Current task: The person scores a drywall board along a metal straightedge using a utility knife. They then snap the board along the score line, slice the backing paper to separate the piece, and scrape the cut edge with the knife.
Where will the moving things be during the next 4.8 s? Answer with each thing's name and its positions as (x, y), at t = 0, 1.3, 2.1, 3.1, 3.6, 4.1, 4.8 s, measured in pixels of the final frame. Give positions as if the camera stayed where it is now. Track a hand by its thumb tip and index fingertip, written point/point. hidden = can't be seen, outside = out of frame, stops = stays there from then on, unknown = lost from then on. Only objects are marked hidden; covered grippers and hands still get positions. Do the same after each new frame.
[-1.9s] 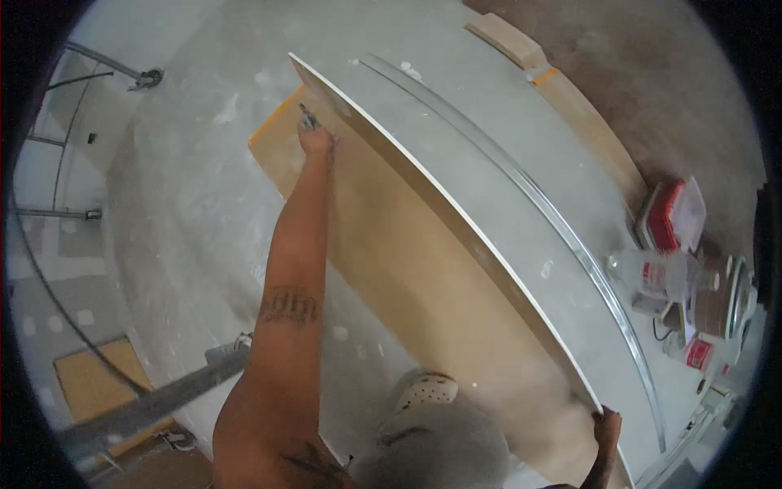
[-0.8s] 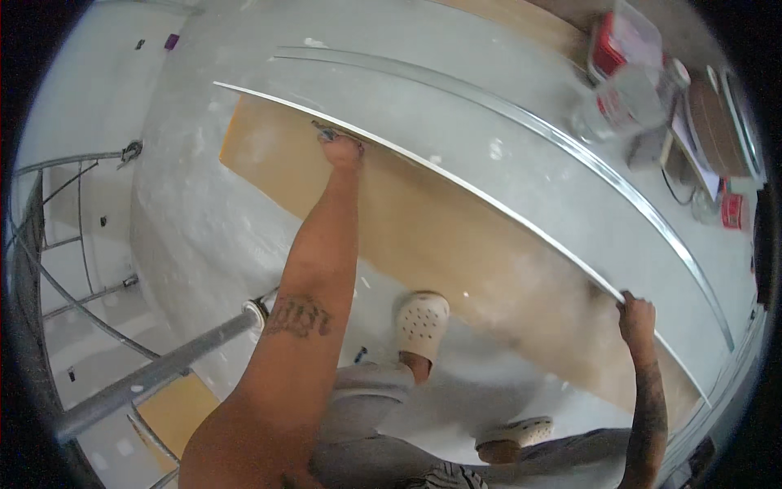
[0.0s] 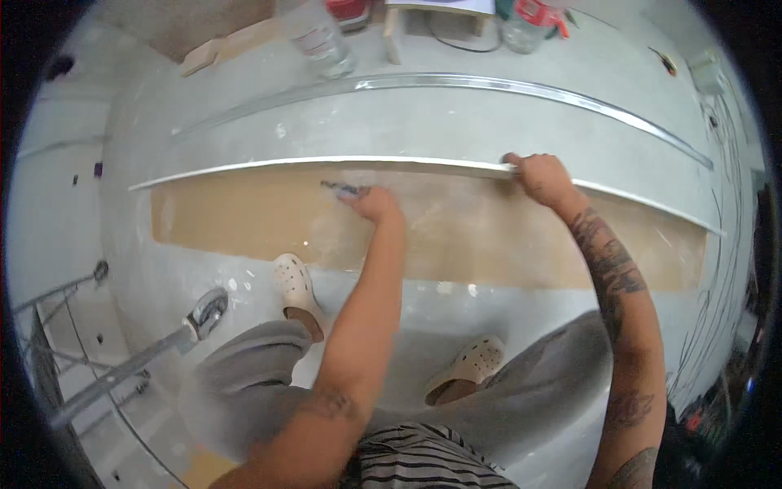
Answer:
utility knife: (345, 188) (693, 251) (698, 233) (543, 214) (686, 230) (663, 223) (601, 207)
long narrow drywall strip: (422, 166) (661, 213) (672, 214) (631, 193) (669, 213) (644, 202) (551, 178)
left hand: (378, 195)/(366, 186) (686, 250)/(695, 250) (695, 240)/(699, 235) (531, 218)/(556, 199) (676, 235)/(687, 231) (654, 226)/(664, 222) (582, 212)/(603, 208)
right hand: (524, 171)/(517, 161) (639, 210)/(643, 194) (643, 215)/(648, 199) (648, 187)/(644, 183) (663, 199)/(660, 200) (658, 200)/(656, 200) (640, 190)/(639, 188)

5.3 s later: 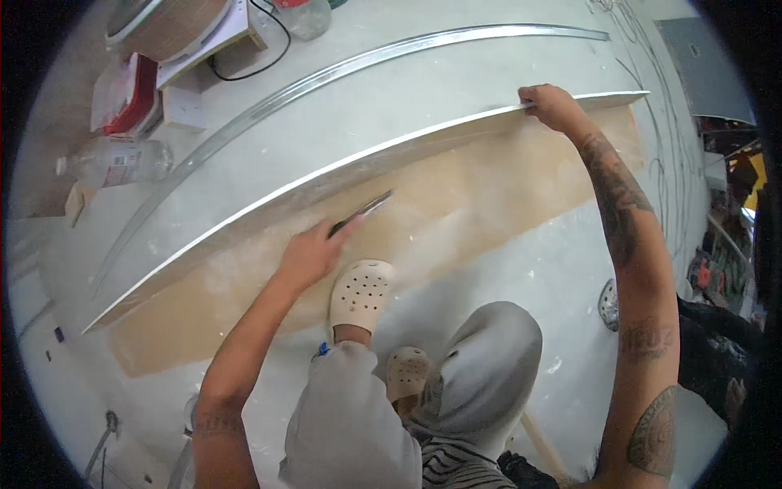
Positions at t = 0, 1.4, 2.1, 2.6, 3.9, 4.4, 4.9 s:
utility knife: (358, 215) (292, 220) (148, 370) (198, 366) (199, 273) (182, 316) (208, 315)
long narrow drywall strip: (373, 164) (324, 187) (299, 212) (302, 236) (373, 228) (351, 262) (333, 273)
left hand: (338, 236)/(366, 210) (273, 244)/(296, 218) (155, 377)/(145, 369) (203, 362)/(203, 362) (200, 283)/(196, 265) (189, 315)/(183, 301) (207, 328)/(198, 311)
right hand: (529, 105)/(528, 99) (493, 126)/(484, 120) (521, 131)/(501, 118) (516, 190)/(498, 174) (332, 289)/(273, 242) (330, 269)/(327, 254) (481, 211)/(477, 200)

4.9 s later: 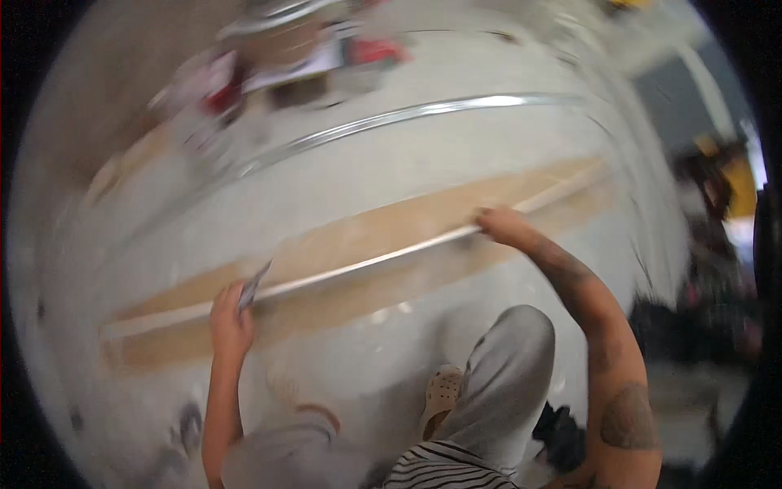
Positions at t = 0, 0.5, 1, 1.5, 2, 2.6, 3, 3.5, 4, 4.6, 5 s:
utility knife: (250, 289) (176, 362) (176, 314) (178, 307) (185, 312) (123, 392) (150, 383) hidden hidden (145, 377) (140, 371)
long narrow drywall strip: (373, 263) (316, 269) (401, 234) (351, 232) (325, 262) (312, 271) (478, 223) (500, 220) (498, 223) (285, 279) (282, 275)
left hand: (246, 301)/(242, 282) (179, 368)/(172, 361) (185, 316)/(176, 305) (186, 309)/(179, 303) (191, 314)/(178, 300) (135, 396)/(136, 395) (164, 381)/(155, 375) (237, 347)/(231, 335) (265, 358)/(257, 342) (153, 378)/(154, 378) (142, 370)/(149, 377)
right hand: (482, 229)/(479, 221) (464, 215)/(452, 210) (456, 219)/(442, 204) (349, 230)/(342, 209) (364, 251)/(359, 235) (433, 240)/(427, 230) (435, 238)/(427, 227) (429, 236)/(428, 232) (423, 244)/(425, 238) (430, 239)/(429, 229) (434, 236)/(433, 222)

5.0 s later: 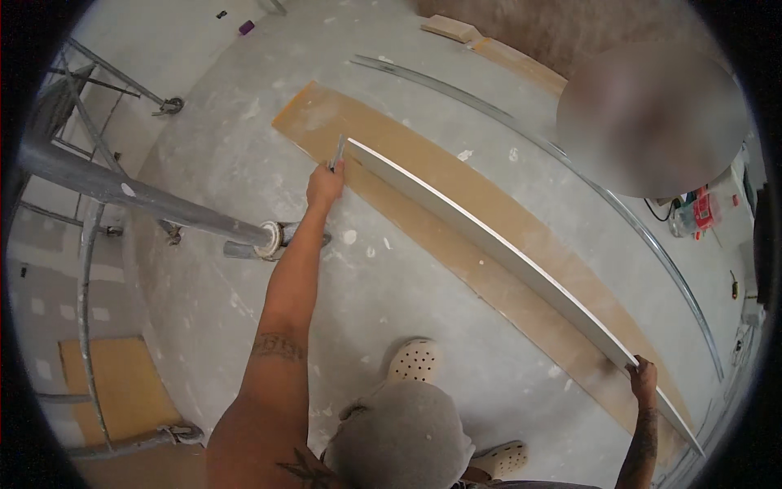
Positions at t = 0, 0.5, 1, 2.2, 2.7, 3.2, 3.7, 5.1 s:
utility knife: (336, 156) (340, 155) (360, 168) (394, 155) (407, 167) (457, 176) (496, 224) (464, 202)
long narrow drywall strip: (519, 263) (520, 265) (533, 274) (494, 224) (510, 235) (528, 251) (545, 272) (550, 267)
left hand: (342, 158)/(332, 169) (348, 157)/(336, 165) (375, 173)/(361, 174) (397, 161)/(385, 167) (421, 177)/(405, 184) (466, 183)/(445, 173) (503, 237)/(483, 237) (479, 214)/(456, 207)
right hand: (628, 365)/(635, 356) (628, 364)/(634, 357) (627, 363)/(633, 356) (580, 293)/(586, 286) (579, 295)/(584, 287) (642, 364)/(648, 352) (654, 373)/(658, 371) (630, 338)/(634, 336)

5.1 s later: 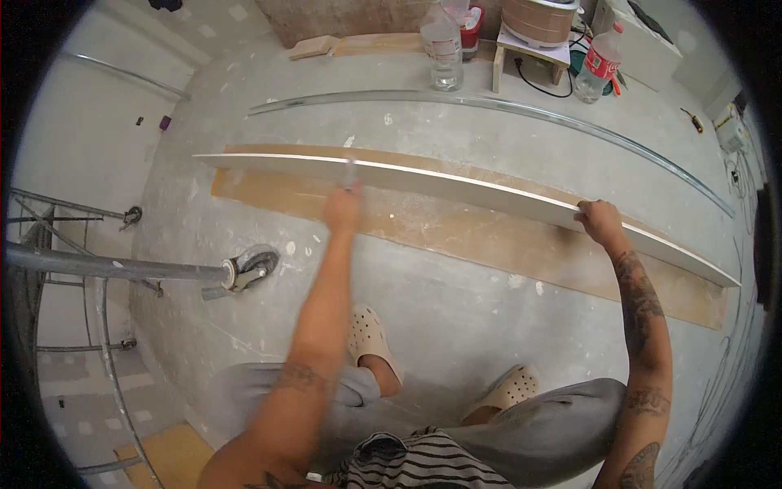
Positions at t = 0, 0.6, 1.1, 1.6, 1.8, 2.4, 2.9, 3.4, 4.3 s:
utility knife: (348, 176) (349, 164) (401, 181) (298, 160) (298, 162) (496, 205) (321, 181) (408, 194) (384, 179)
long narrow drywall strip: (458, 191) (462, 189) (433, 187) (436, 182) (429, 181) (436, 187) (408, 188) (394, 187) (373, 177)
left hand: (362, 179)/(347, 184) (361, 170)/(348, 179) (411, 188)/(396, 192) (304, 159)/(295, 169) (301, 162)/(292, 173) (491, 214)/(472, 215) (335, 182)/(323, 191) (416, 193)/(400, 204) (405, 183)/(388, 190)
right hand: (580, 214)/(585, 211) (641, 232)/(644, 230) (543, 198)/(547, 197) (628, 218)/(631, 207) (625, 221)/(628, 213) (634, 233)/(639, 226) (577, 219)/(582, 215) (577, 221)/(579, 212) (573, 210)/(581, 208)

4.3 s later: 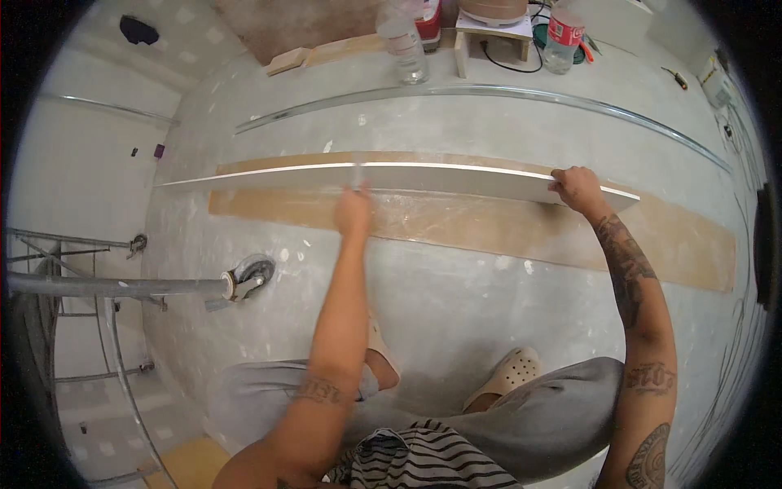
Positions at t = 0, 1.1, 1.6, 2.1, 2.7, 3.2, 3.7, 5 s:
utility knife: (358, 177) (462, 187) (489, 188) (493, 194) (590, 232) (593, 248) (384, 258) (373, 184)
long narrow drywall strip: (348, 177) (329, 178) (336, 179) (330, 178) (350, 183) (355, 183) (396, 188) (389, 162)
left hand: (377, 179)/(364, 187) (461, 196)/(443, 202) (485, 198)/(466, 200) (505, 200)/(491, 191) (582, 248)/(566, 237) (585, 263)/(572, 249) (388, 247)/(387, 244) (381, 192)/(377, 189)
right hand: (553, 183)/(562, 180) (547, 183)/(557, 180) (549, 184)/(560, 182) (406, 180)/(408, 165) (408, 180)/(408, 183) (410, 184)/(409, 185) (470, 189)/(473, 183) (562, 197)/(554, 183)

